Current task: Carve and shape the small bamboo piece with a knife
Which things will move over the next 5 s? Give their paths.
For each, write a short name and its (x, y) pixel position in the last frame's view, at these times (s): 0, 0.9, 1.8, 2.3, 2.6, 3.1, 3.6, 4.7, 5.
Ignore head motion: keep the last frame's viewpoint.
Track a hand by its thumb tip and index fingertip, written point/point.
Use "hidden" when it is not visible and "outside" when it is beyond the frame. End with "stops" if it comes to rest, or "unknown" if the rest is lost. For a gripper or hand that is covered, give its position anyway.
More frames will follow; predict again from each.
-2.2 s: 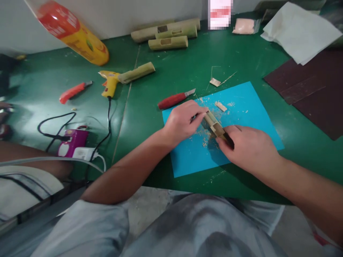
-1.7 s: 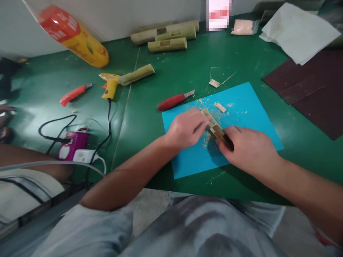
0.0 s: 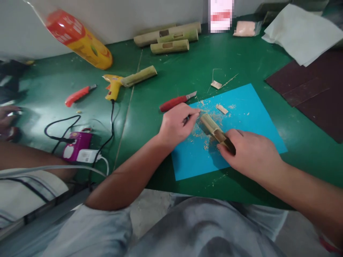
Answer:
small notched bamboo tube: (217, 133) (220, 132) (220, 140) (222, 140) (223, 140) (219, 141) (222, 141) stops
small folded dark sandpaper: (187, 119) (192, 112) (210, 87) (203, 142) (205, 140) (198, 140) (204, 140) hidden hidden
left hand: (198, 112)/(200, 113) (208, 105)/(211, 104) (238, 62)/(236, 79) (201, 151)/(204, 146) (203, 149)/(206, 145) (202, 146)/(205, 146) stops
right hand: (223, 143)/(228, 145) (223, 136)/(223, 127) (219, 144)/(220, 136) (218, 143)/(222, 140) stops

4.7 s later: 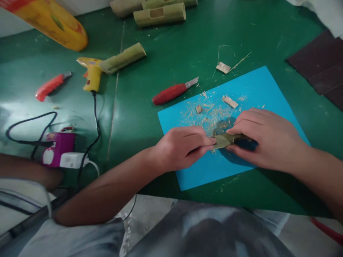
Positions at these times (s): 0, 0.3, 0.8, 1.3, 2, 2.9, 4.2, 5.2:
small folded dark sandpaper: hidden hidden (205, 141) (212, 139) (213, 139) (205, 140) (212, 139) (195, 146)

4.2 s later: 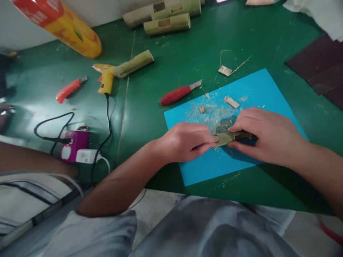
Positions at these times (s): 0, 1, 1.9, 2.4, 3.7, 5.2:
small notched bamboo tube: (234, 136) (232, 136) (231, 138) (232, 136) (236, 123) (234, 123)
small folded dark sandpaper: (213, 136) (198, 143) (191, 144) (199, 145) (192, 116) (208, 113)
left hand: (210, 146)/(213, 146) (209, 143)/(212, 146) (208, 145)/(211, 148) (210, 144)/(212, 148) (205, 115)/(208, 111) (219, 110)/(222, 108)
right hand: (227, 141)/(230, 137) (228, 141)/(231, 137) (229, 142)/(231, 136) (228, 141)/(231, 137) (244, 131)/(250, 129) (236, 131)/(231, 113)

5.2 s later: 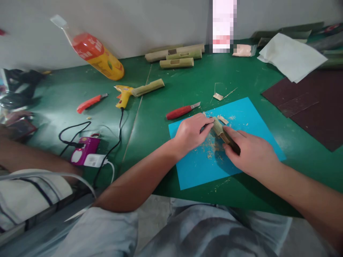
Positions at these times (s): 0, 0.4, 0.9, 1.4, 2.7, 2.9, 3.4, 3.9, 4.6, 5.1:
small notched bamboo tube: (226, 136) (226, 135) (226, 136) (226, 136) (227, 135) (227, 134) (229, 132) (229, 132) (228, 132) (233, 131)
small folded dark sandpaper: (205, 127) (208, 133) (207, 133) (206, 130) (200, 125) (198, 125) (199, 131) (199, 134) stops
left hand: (213, 125)/(216, 124) (215, 129)/(218, 128) (217, 131)/(221, 129) (212, 128)/(216, 125) (210, 125)/(210, 122) (207, 124)/(209, 122) (207, 130)/(210, 128) (209, 133)/(212, 132) stops
right hand: (227, 143)/(224, 128) (227, 142)/(224, 128) (228, 142)/(224, 129) (228, 143)/(224, 129) (230, 142)/(225, 129) (234, 139)/(226, 128) (238, 133)/(228, 126) (237, 133)/(227, 127) (236, 132)/(226, 127) (243, 132)/(242, 128)

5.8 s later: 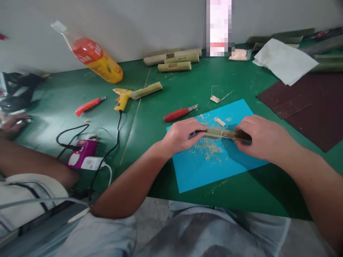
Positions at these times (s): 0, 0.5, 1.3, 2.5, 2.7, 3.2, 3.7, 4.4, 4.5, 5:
small notched bamboo tube: (228, 135) (224, 131) (220, 135) stops
small folded dark sandpaper: (196, 133) (195, 123) (201, 131) (204, 135) (199, 128) (198, 127) (199, 130) (199, 130) (198, 129) (195, 125)
left hand: (204, 133)/(207, 130) (204, 122)/(206, 118) (210, 127)/(211, 127) (212, 130)/(213, 128) (211, 128)/(212, 128) (208, 125)/(209, 124) (209, 126)/(210, 125) (207, 124)/(208, 125) (207, 125)/(209, 125) (209, 128)/(211, 128)
right hand: (238, 138)/(240, 138) (228, 138)/(232, 138) (222, 142)/(223, 142) stops

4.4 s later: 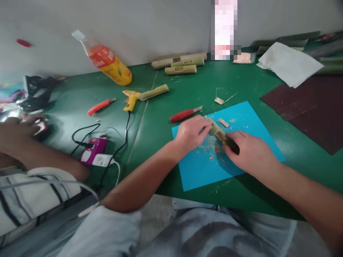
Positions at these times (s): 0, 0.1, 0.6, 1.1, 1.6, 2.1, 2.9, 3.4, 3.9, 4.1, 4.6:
small folded dark sandpaper: (203, 130) (202, 129) (200, 125) (203, 130) (206, 136) (207, 137) (201, 128) (200, 127) (198, 125) (203, 130) (201, 128)

